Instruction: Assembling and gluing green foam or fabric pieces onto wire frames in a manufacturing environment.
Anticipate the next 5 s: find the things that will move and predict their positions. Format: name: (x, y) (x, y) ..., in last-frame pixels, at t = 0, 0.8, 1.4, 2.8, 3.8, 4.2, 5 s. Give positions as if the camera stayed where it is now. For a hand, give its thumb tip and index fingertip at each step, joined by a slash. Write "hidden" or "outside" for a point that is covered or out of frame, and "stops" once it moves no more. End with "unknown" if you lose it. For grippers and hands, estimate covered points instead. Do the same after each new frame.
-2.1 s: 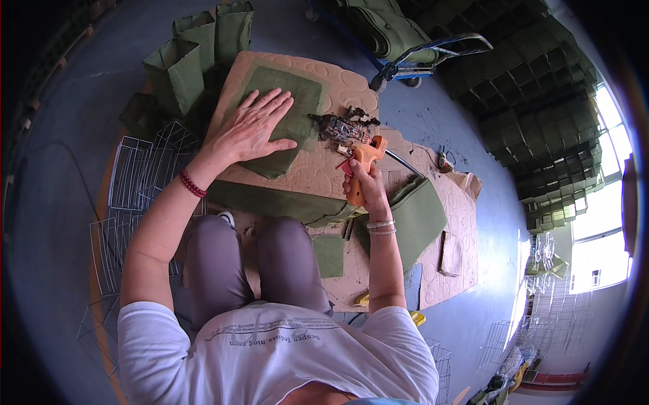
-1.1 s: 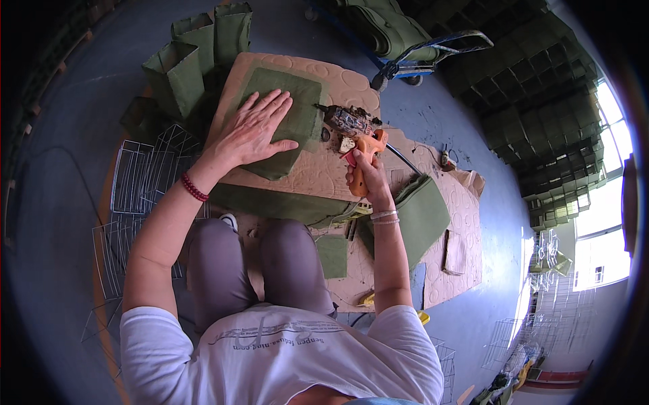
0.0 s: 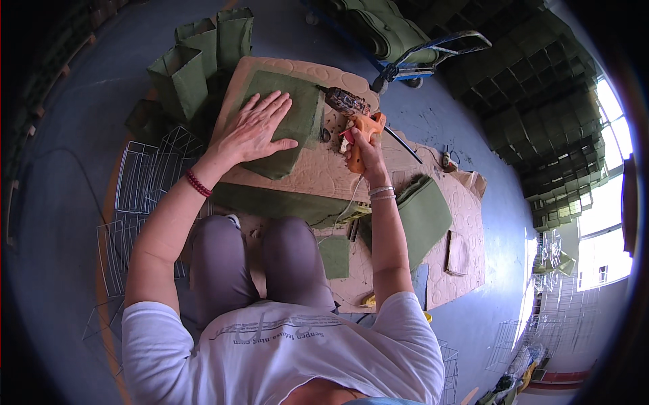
orange hot glue gun: (361, 119) (361, 124) (362, 134) (371, 174) (314, 169) stops
green fabric-covered box: (279, 122) (279, 122) (279, 122) (287, 109) stops
right hand: (354, 128)/(352, 135) (355, 134)/(352, 141) (356, 142)/(354, 149) (352, 183)/(356, 170) (294, 183)/(293, 175) stops

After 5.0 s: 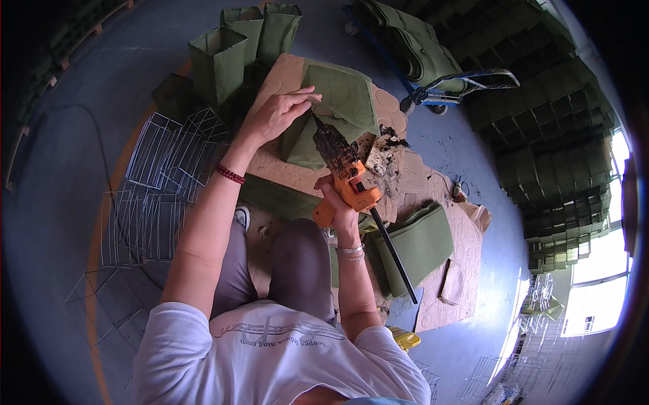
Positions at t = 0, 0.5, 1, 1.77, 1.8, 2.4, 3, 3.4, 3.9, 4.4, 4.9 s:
orange hot glue gun: (348, 176) (348, 177) (350, 178) (354, 182) (353, 182) (358, 184) (363, 184) (356, 181) (367, 184) (375, 182) (382, 184)
right hand: (324, 185)/(325, 181) (324, 186)/(326, 181) (328, 187)/(329, 180) (333, 188)/(333, 180) (333, 188)/(333, 179) (337, 188)/(340, 181) (342, 187)/(347, 179) (334, 187)/(338, 178) (346, 187)/(350, 179) (351, 186)/(355, 177) (363, 187)/(365, 180)

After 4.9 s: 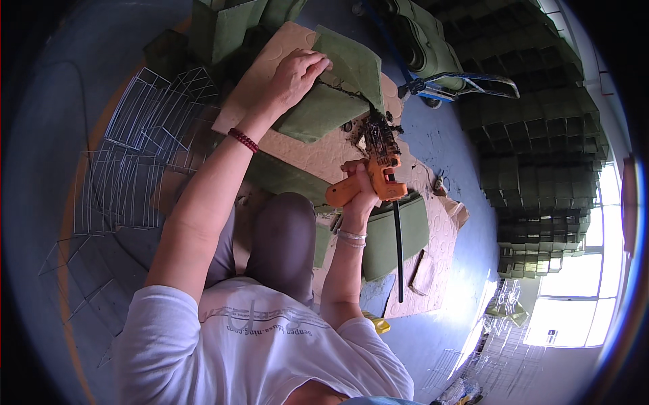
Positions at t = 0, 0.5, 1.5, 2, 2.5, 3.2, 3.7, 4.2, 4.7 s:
orange hot glue gun: (379, 166) (392, 166) (398, 168) (397, 168) (395, 168) (392, 168) (384, 165) (379, 164) (366, 159)
left hand: (325, 62)/(326, 63) (333, 56)/(331, 57) (339, 58)/(335, 53) (338, 57)/(334, 54) stops
right hand: (359, 166)/(362, 160) (371, 163)/(375, 157) (379, 162)/(373, 164) (379, 162)/(373, 165) (376, 163)/(371, 163) (371, 163)/(367, 163) (361, 162)/(359, 160) (357, 160)/(356, 160) (340, 158)/(343, 153)

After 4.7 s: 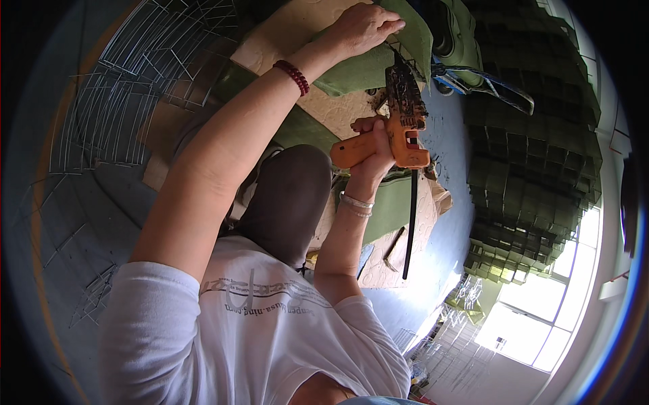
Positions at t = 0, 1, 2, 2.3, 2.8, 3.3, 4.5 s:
orange hot glue gun: (402, 131) (398, 128) (407, 139) (411, 141) (420, 148) (417, 147) (407, 137)
right hand: (376, 122)/(379, 118) (372, 120)/(374, 114) (385, 129)/(383, 129) (391, 131)/(387, 131) (402, 137)/(397, 139) (399, 135)/(396, 136) (386, 127)/(387, 126)

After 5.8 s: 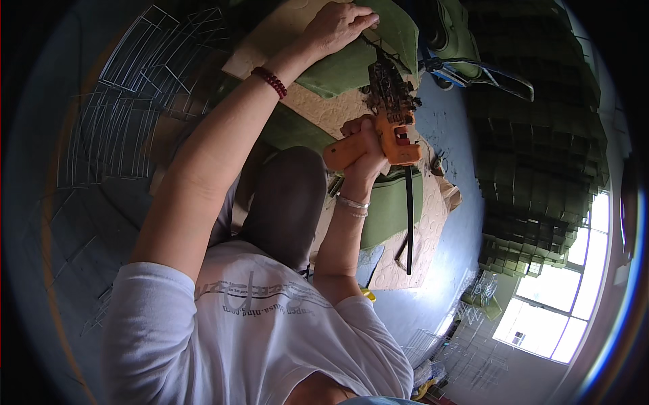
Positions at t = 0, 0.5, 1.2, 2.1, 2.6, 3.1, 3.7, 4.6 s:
orange hot glue gun: (390, 127) (388, 122) (393, 155) (375, 127) (395, 109) (438, 123) (424, 122) (425, 131)
green fabric-covered box: (362, 52) (362, 52) (369, 45) (353, 40) (380, 43) (380, 46) (379, 47) (367, 47)
left hand: (374, 15)/(365, 20) (373, 18)/(369, 20) (361, 31)/(364, 28) outside (366, 19)/outside (377, 79)/(392, 77) (373, 80)/(389, 77) (350, 7)/(344, 13)
right hand: (363, 121)/(367, 116) (362, 118)/(363, 114) (390, 151)/(387, 140) (374, 123)/(375, 112) (394, 101)/(397, 92) (446, 127)/(430, 112) (440, 131)/(419, 116) (440, 141)/(419, 122)

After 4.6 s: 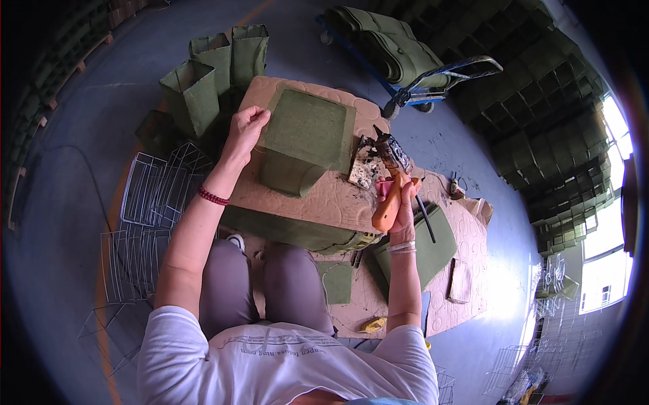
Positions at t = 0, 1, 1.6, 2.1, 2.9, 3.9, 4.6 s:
orange hot glue gun: (396, 180) (394, 182) (385, 150) (382, 153) (381, 173) (383, 195) (395, 212)
left hand: (270, 111)/(270, 118) (266, 126)/(269, 117) (262, 133)/(266, 126) (259, 132)/(264, 126) (275, 157)/(285, 149) (286, 160)/(294, 155) (309, 153)/(312, 152)
right hand: (414, 182)/(389, 174) (413, 187)/(383, 181) (400, 145)/(380, 145) (394, 147)/(377, 150) (388, 170)/(374, 172) (390, 192)/(377, 193) (388, 215)/(382, 202)

